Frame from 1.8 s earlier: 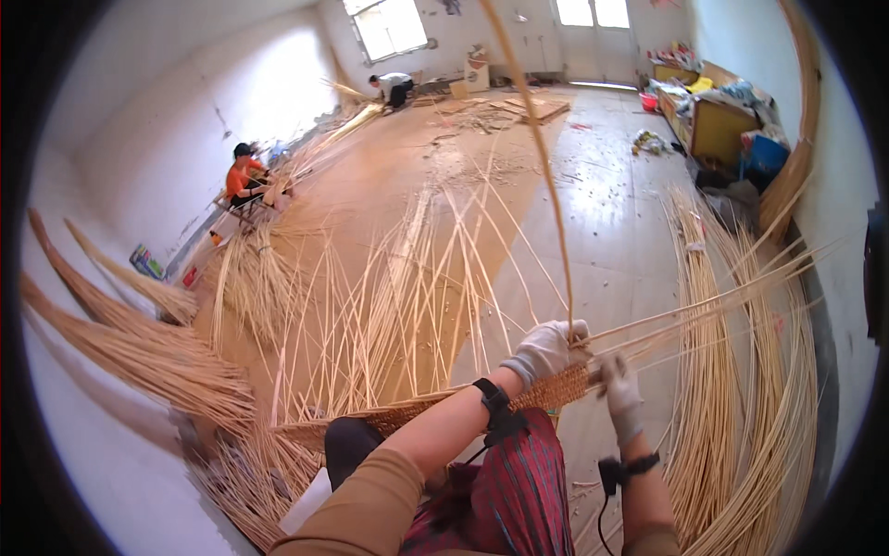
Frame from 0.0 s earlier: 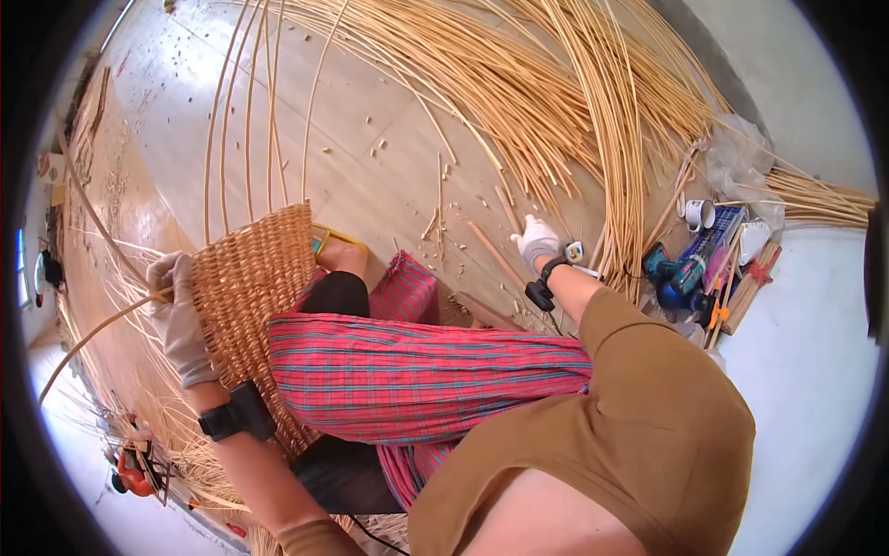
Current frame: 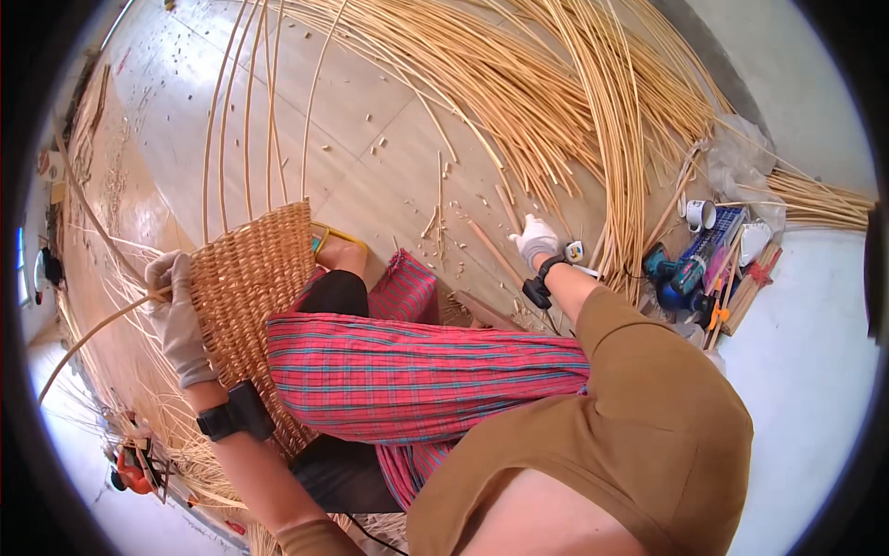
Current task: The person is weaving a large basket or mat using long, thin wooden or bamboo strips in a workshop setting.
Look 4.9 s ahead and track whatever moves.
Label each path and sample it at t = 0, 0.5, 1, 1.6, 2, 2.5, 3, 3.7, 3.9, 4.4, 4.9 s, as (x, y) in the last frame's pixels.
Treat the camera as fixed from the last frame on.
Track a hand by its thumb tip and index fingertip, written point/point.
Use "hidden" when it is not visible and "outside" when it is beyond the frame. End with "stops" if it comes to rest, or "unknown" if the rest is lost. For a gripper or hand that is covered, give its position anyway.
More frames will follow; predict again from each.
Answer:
woven wicker basket panel: (253, 306) (248, 300) (243, 313) (233, 300) (240, 302) (232, 320) (231, 311) (243, 320) (242, 319) stops
short wooden stick: (511, 217) (357, 147) (154, 208) (160, 220) (144, 231) (137, 236) (139, 257) (179, 266) hidden hidden hidden
left hand: (183, 259)/(183, 260) (191, 261)/(185, 258) (212, 264)/(183, 251) (215, 259)/(186, 238) (213, 256)/(188, 237) (204, 256)/(188, 243) (186, 254)/(191, 263) (199, 266)/(192, 249) (200, 260)/(194, 252) (191, 248)/(190, 246) (186, 250)/(183, 246)
right hand: (513, 236)/(529, 225) (356, 162)/(345, 150) (121, 198)/(126, 210) (129, 212)/(133, 222) (137, 161)/(123, 153) (193, 125)/(188, 126) (270, 51)/(253, 65) (269, 202)/(259, 215) (267, 198)/(258, 211) (266, 193)/(257, 208) (214, 242)/(223, 232)

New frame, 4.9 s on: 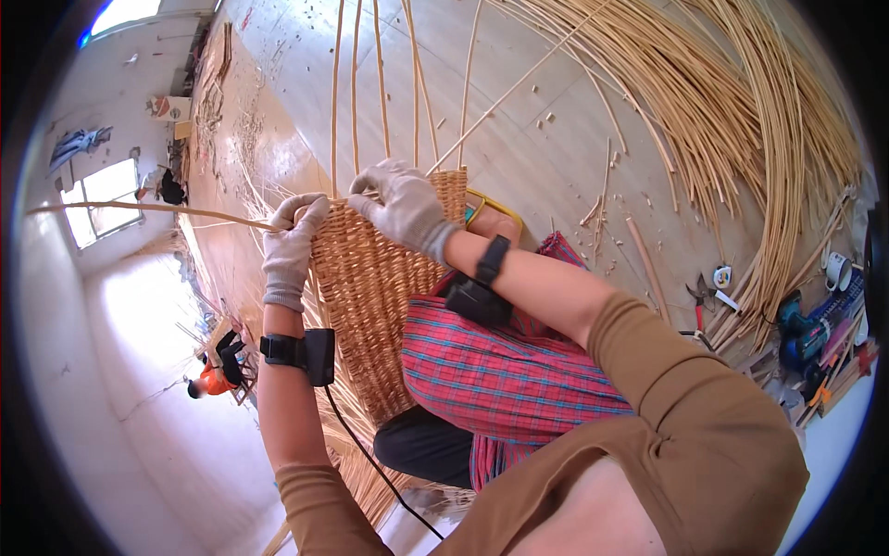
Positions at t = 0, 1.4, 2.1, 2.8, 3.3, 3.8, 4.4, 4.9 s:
short wooden stick: hidden (306, 213) (313, 215) (287, 209) (275, 205) (280, 207) (279, 207) (269, 210)
left hand: (322, 204)/(320, 199) (328, 203)/(326, 199) (339, 209)/(336, 204) (324, 205)/(315, 206) (319, 198)/(316, 218) (341, 218)/(322, 179) (342, 219)/(328, 194) (345, 222)/(319, 189)
right hand: (355, 202)/(366, 192) (347, 138)/(361, 112) (322, 197)/(314, 199) (338, 208)/(321, 202) (334, 202)/(324, 195) (339, 208)/(337, 212) (240, 210)/(218, 165) (412, 105)/(429, 109)

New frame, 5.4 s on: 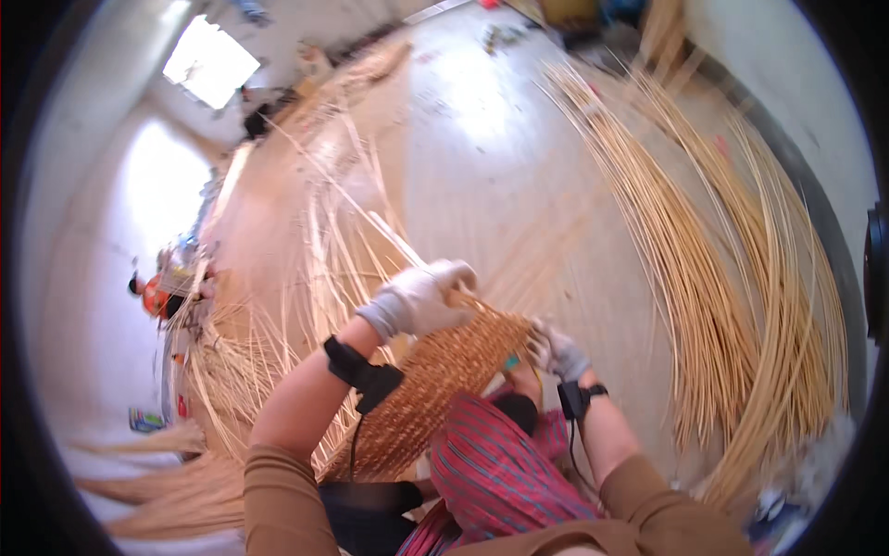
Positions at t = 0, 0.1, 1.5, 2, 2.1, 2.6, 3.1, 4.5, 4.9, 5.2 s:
woven wicker basket panel: (431, 375) (427, 378) (353, 504) (331, 446) (326, 444) (283, 496) (291, 502) (287, 493) (303, 479) (296, 476)
right hand: (539, 319)/(525, 322) (533, 316)/(520, 317) (849, 247)/(743, 106) (402, 174)/(413, 137) (391, 180)/(411, 138) (464, 397)/(525, 247) (257, 483)/(254, 268) (186, 403)/(206, 370) (256, 375)/(265, 358) (238, 521)/(209, 503)

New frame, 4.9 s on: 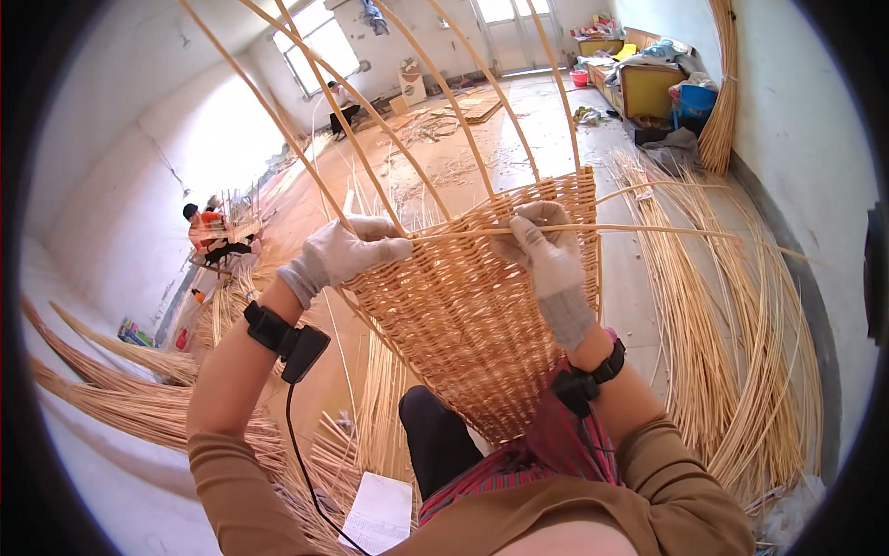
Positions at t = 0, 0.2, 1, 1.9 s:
left hand: (404, 249)/(403, 244) (410, 249)/(399, 250) (406, 245)/(408, 222) (393, 207)/(410, 224)
right hand: (520, 219)/(522, 216) (500, 269)/(497, 249) (384, 149)/(391, 143) (576, 169)/(569, 161)

